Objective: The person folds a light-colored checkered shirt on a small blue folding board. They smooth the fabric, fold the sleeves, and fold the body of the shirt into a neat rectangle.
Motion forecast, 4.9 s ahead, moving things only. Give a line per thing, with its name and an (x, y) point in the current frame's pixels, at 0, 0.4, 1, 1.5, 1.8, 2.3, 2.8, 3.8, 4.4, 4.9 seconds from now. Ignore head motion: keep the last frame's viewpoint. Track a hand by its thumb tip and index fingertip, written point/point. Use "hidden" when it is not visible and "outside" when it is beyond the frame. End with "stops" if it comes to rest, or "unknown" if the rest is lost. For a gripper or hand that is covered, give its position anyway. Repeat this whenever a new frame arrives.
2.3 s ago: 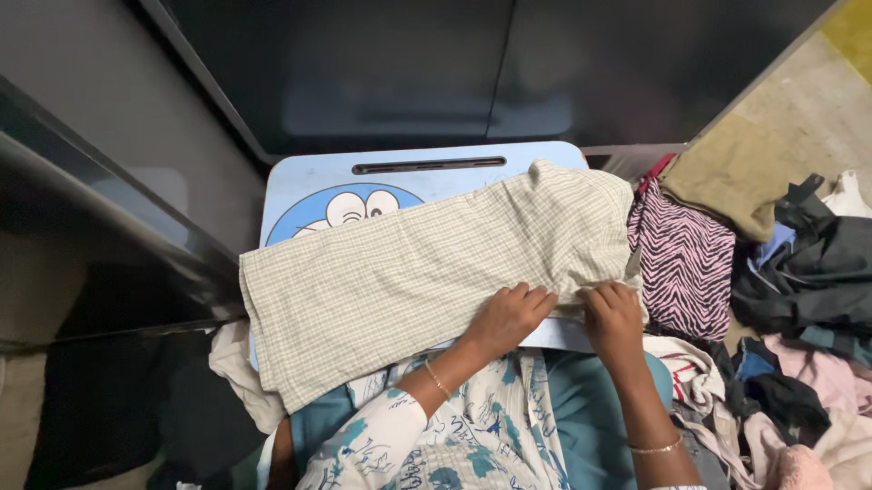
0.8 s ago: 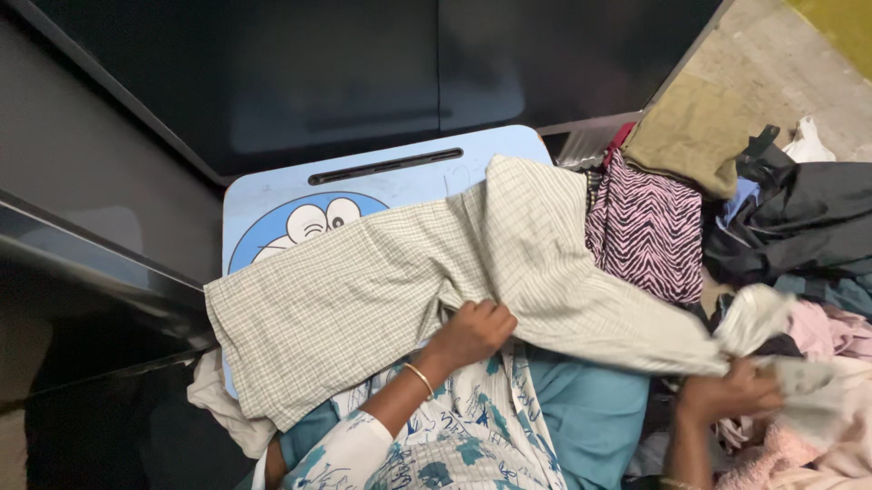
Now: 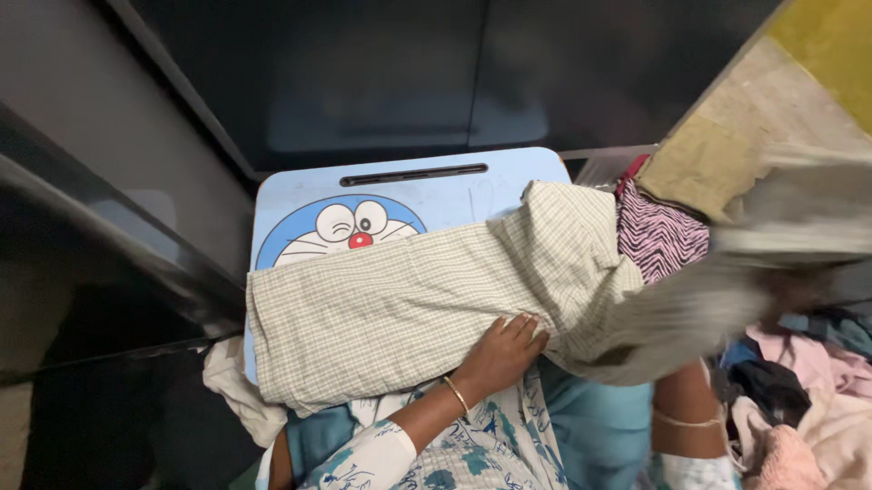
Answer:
cream checkered shirt: (443, 293) (434, 300) (439, 269) (437, 257) (429, 260) (393, 264) (392, 251) (407, 240) (421, 249) (451, 263)
left hand: (534, 353)/(544, 333) (317, 304)/(306, 304) (269, 243)/(258, 231) (398, 263)/(394, 233) (371, 270)/(383, 242) (467, 191)/(453, 170) (476, 177)/(466, 170) (538, 159)/(530, 141) (560, 181)/(544, 148) (526, 173)/(526, 169)
right hand: (623, 265)/(622, 247) (598, 225)/(616, 207) (621, 209)/(626, 201) (640, 213)/(618, 216) (580, 204)/(584, 193) (506, 188)/(505, 165) (575, 176)/(574, 163) (576, 171)/(591, 169) (578, 193)/(582, 181) (576, 197)/(577, 185)

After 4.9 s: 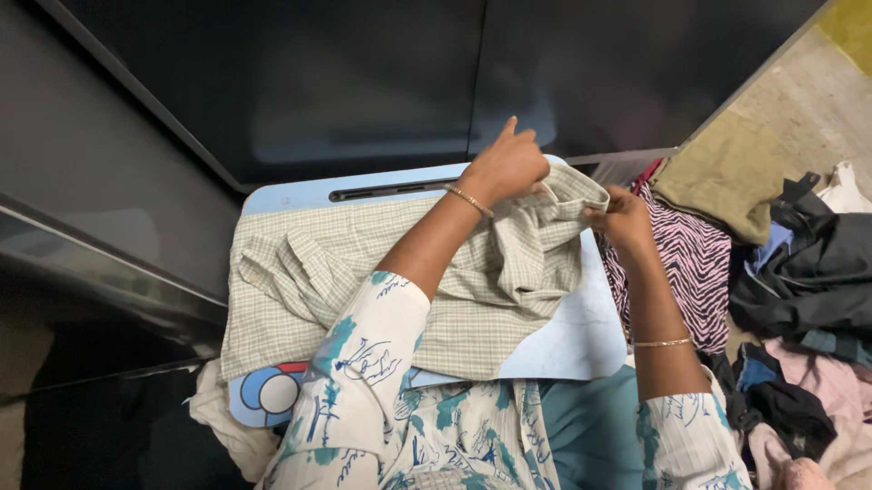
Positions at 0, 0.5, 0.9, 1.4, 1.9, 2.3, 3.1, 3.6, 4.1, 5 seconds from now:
cream checkered shirt: (450, 279) (416, 257) (422, 262) (430, 266) (421, 273) (424, 277) (418, 272) (427, 269) (422, 272) (419, 286)
left hand: (529, 187)/(529, 182) (614, 164)/(628, 120) (542, 256)/(540, 220) (418, 297)/(425, 267) (388, 331)/(394, 321) outside/(555, 485) (417, 371)/(420, 356) (241, 343)/(229, 348) (206, 311)/(201, 319) (184, 359)/(172, 347)
right hand: (584, 210)/(585, 197) (598, 173)/(599, 171) (595, 199)/(603, 186) (599, 208)/(614, 202) (590, 236)/(617, 221) (591, 426)/(559, 413) (579, 318)/(581, 305) (490, 343)/(483, 325) (482, 334)/(479, 323) (494, 334)/(491, 322)

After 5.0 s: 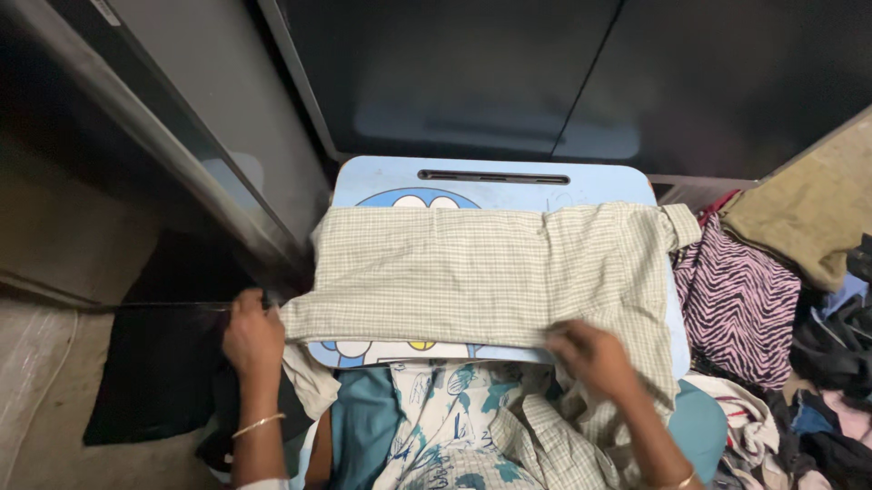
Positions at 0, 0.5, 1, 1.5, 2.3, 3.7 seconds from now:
left hand: (274, 307)/(266, 295) (359, 222)/(357, 216) (342, 218)/(337, 221) (368, 251)/(348, 223) (532, 483)/(552, 442) (548, 418)/(551, 399)
right hand: (563, 337)/(561, 325) (652, 245)/(689, 242) (657, 244)/(712, 239) (606, 301)/(636, 275) (628, 441)/(632, 411) (674, 387)/(666, 369)

